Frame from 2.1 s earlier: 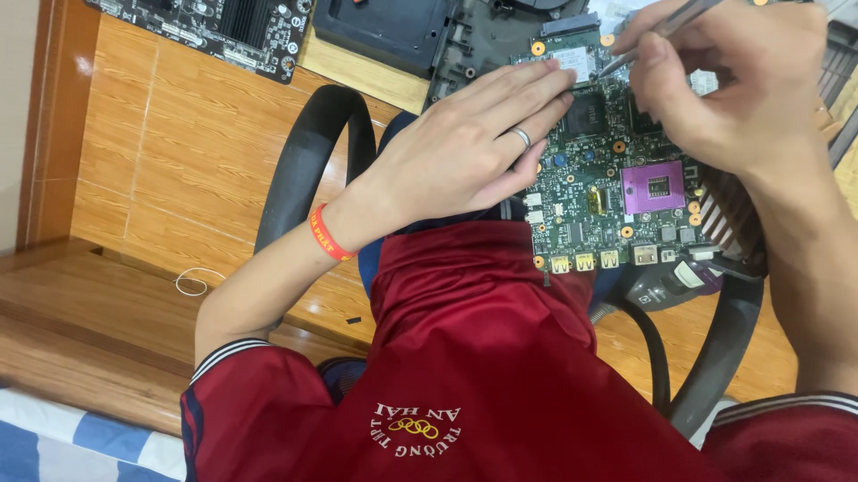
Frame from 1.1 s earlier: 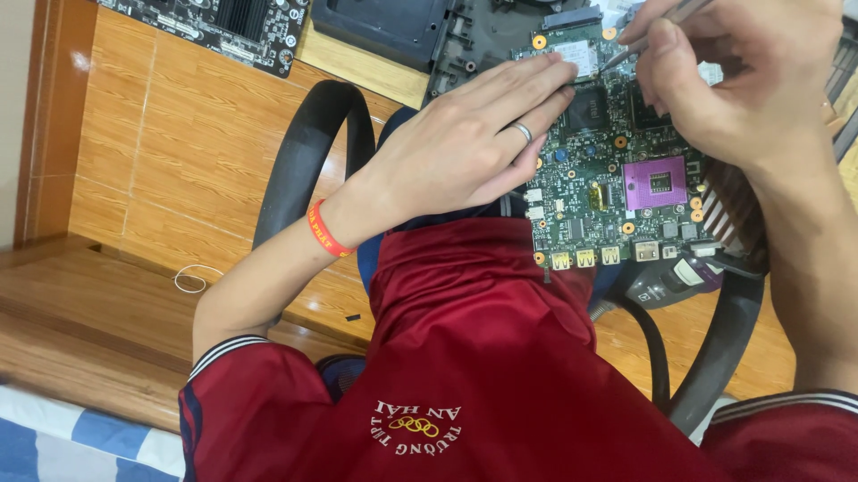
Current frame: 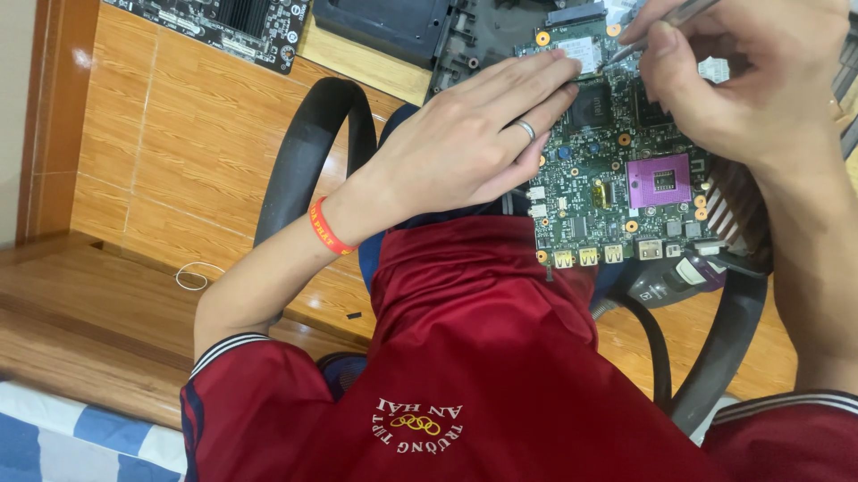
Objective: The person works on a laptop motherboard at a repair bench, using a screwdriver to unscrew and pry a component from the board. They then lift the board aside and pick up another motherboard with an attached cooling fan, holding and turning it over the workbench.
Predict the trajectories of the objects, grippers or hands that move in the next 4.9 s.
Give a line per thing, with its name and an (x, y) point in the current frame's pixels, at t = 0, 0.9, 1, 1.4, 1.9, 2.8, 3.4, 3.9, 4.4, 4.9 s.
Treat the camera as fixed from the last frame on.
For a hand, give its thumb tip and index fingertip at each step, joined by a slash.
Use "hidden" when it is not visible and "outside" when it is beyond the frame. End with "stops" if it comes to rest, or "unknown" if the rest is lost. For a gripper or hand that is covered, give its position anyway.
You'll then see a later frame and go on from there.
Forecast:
silver precision screwdriver: (662, 27) (658, 33) (659, 34) (654, 33) (659, 38) (714, 40) (685, 68) (736, 29) (709, 24) (722, 31)
left hand: (538, 139)/(567, 88) (540, 140)/(567, 89) (540, 140)/(567, 89) (542, 138)/(568, 88) (588, 95)/(600, 56) (575, 97)/(590, 70) (601, 79)/(619, 51) (648, 64)/(679, 6) (640, 46)/(654, 7) (610, 38)/(635, 5)
right hand: (664, 19)/(649, 33) (669, 35)/(670, 63) (666, 29)/(667, 59) (660, 15)/(646, 41) outside/(686, 43) (666, 50)/(669, 49) (645, 79)/(652, 44) (688, 48)/(701, 29) (663, 49)/(666, 23) (687, 26)/(667, 6)

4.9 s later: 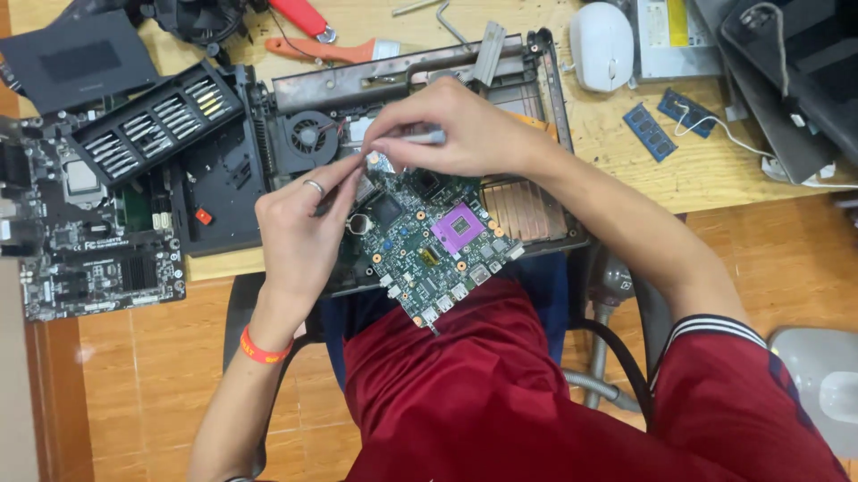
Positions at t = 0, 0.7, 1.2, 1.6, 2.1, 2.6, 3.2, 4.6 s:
right hand: (385, 149)/(370, 144) (391, 132)/(384, 139) (395, 130)/(385, 140) (395, 130)/(385, 142) (395, 137)/(384, 146) (393, 145)/(383, 152) stops

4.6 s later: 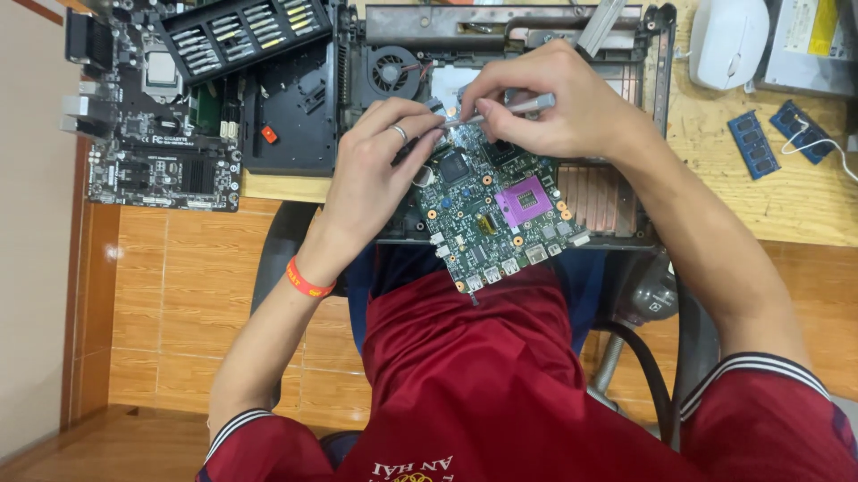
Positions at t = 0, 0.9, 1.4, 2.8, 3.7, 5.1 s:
silver precision screwdriver: (504, 111) (506, 83) (485, 69) (478, 77) (472, 82) (487, 94)
right hand: (486, 109)/(470, 112) (473, 102)/(473, 96) (458, 86)/(464, 94) (457, 84)/(463, 93) (449, 95)/(456, 101) (462, 107)/(468, 103)

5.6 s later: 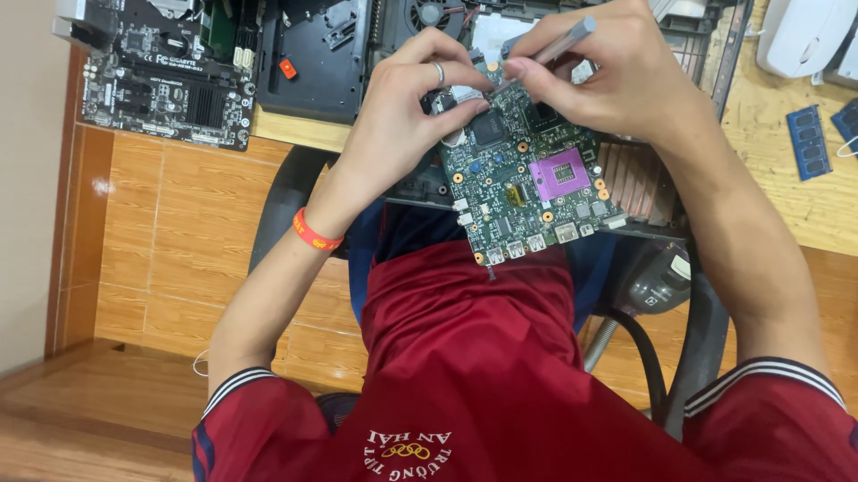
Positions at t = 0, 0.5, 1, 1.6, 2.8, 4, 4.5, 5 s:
silver precision screwdriver: (543, 55) (536, 53) (510, 42) (512, 64) (534, 42) (525, 50) (530, 39) (525, 48)
left hand: (482, 110)/(486, 85) (483, 109)/(486, 86) (486, 109)/(483, 80) (484, 106)/(488, 84) (483, 110)/(489, 86) (482, 107)/(486, 87) (472, 87)/(483, 80) (468, 96)/(484, 82)
right hand: (513, 63)/(517, 62) (513, 66)/(514, 60) (487, 88)/(499, 68) (501, 95)/(491, 46) (520, 41)/(530, 34) (515, 50)/(525, 45) (519, 43)/(529, 31) (515, 51)/(526, 42)

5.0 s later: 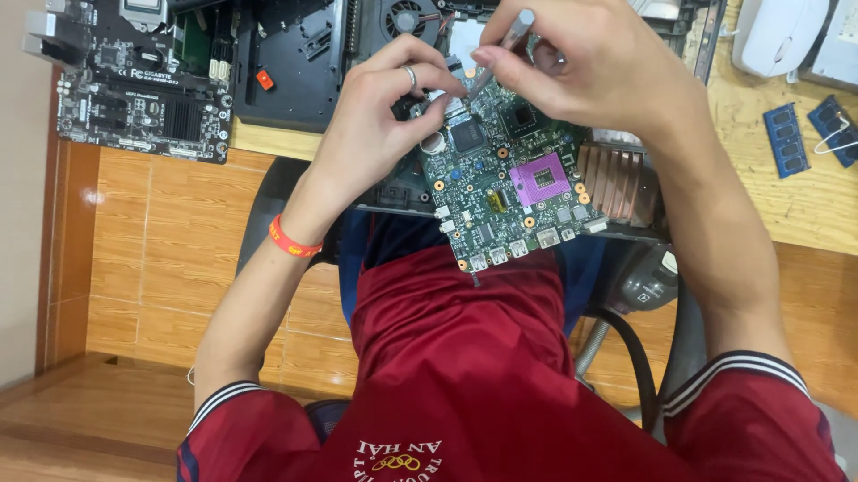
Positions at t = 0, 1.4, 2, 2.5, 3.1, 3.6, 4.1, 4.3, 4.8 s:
silver precision screwdriver: (499, 56) (480, 50) (470, 48) (469, 69) (488, 62) (500, 61) (507, 56) (515, 44) (512, 61)
left hand: (446, 104)/(460, 90) (457, 114)/(452, 79) (468, 110)/(465, 88) (467, 112)/(465, 89) (468, 113)/(464, 92) (465, 113)/(463, 95) (457, 118)/(464, 93) stops
right hand: (489, 60)/(499, 50) (466, 77)/(488, 50) (473, 72)/(458, 24) (464, 86)/(483, 56) (483, 52)/(514, 38) (486, 76)/(493, 67) (480, 62)/(521, 57) (496, 36)/(517, 31) (495, 53)/(499, 55)

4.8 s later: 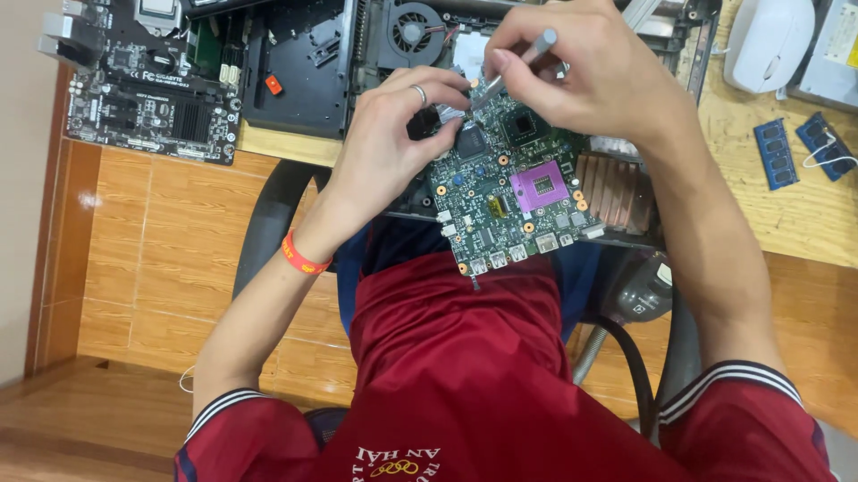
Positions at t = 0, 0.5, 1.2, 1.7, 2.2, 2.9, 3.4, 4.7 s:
silver precision screwdriver: (513, 70) (505, 72) (502, 69) (500, 54) (459, 64) (485, 70) (463, 68) (493, 72)
left hand: (457, 124)/(460, 105) (455, 123)/(459, 103) (456, 122)/(459, 104) (472, 110)/(462, 96) (463, 113)/(460, 89) (474, 121)/(465, 95) (466, 114)/(460, 97) (455, 104)/(465, 91)
right hand: (497, 61)/(500, 63) (491, 61)/(498, 59) (482, 67)/(494, 57) (474, 72)/(493, 63) (453, 105)/(450, 49) (477, 87)/(507, 59) (473, 104)/(465, 56) (528, 64)/(536, 46)

